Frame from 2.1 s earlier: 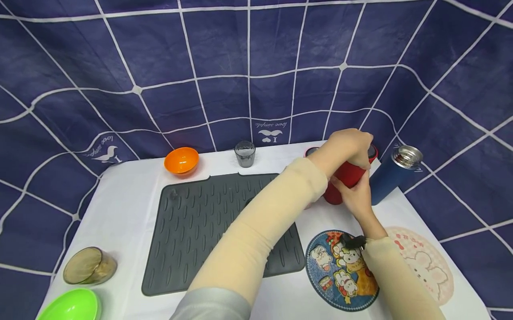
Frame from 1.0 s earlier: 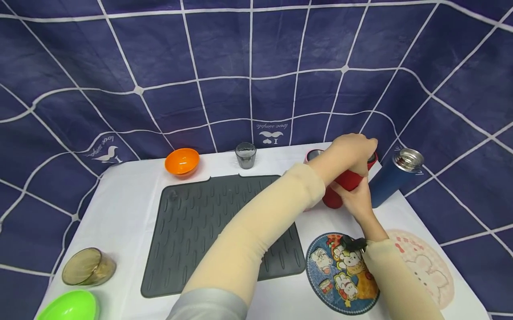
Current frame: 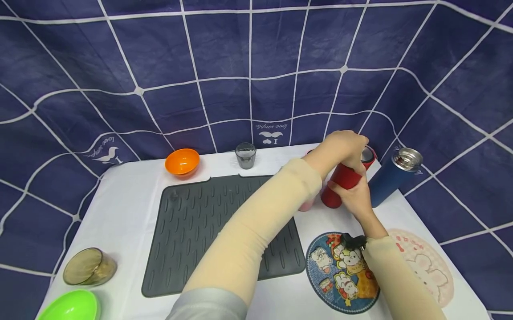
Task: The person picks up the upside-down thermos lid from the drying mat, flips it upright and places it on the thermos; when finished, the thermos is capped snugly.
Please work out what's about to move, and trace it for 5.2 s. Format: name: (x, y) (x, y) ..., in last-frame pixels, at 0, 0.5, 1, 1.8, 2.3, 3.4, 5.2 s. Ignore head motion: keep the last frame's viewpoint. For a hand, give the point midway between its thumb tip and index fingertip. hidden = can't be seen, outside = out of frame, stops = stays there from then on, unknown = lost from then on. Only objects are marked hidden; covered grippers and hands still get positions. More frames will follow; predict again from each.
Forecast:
left hand: (365, 161) (370, 162) (365, 164) (366, 165) (369, 163) (371, 163) (379, 259)
right hand: (341, 173) (341, 174) (340, 175) (339, 176) (336, 176) (335, 177) (357, 193)

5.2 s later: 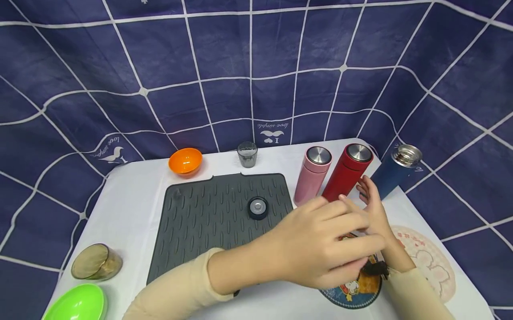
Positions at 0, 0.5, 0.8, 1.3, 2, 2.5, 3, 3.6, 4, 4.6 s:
dark blue thermos lid: (257, 208) (257, 208) (255, 208) (256, 208) (255, 204) (272, 180) (372, 146) (416, 153) (421, 158) (413, 159)
dark blue thermos body: (393, 173) (393, 173) (393, 173) (389, 175) (389, 179) (388, 181) (387, 183) (382, 189) (377, 202) hidden
left hand: (374, 248) (255, 208) (250, 208) (254, 210) (256, 206) (279, 181) (384, 146) (424, 153) (425, 162) (419, 157)
right hand: (357, 189) (416, 182) (414, 173) (397, 166) (394, 168) (391, 172) (391, 172) (391, 170) (387, 176) (386, 180)

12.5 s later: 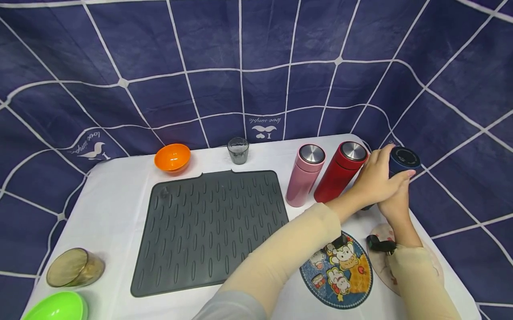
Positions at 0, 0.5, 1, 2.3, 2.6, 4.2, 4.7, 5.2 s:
dark blue thermos body: (369, 206) (370, 204) hidden (370, 208) (361, 193) (359, 191) (370, 205) hidden
right hand: (385, 173) (380, 177) (380, 179) (377, 179) (381, 184) (380, 180) (375, 181) unknown

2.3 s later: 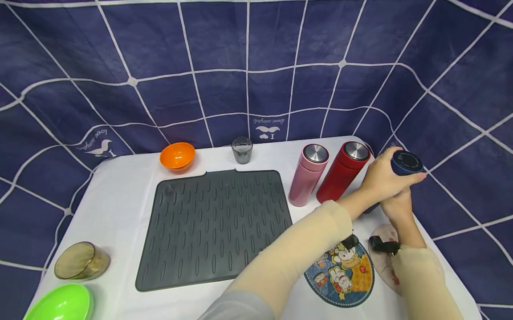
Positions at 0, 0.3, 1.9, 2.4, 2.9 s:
dark blue thermos body: (372, 208) (363, 193) (361, 192) (372, 205) hidden

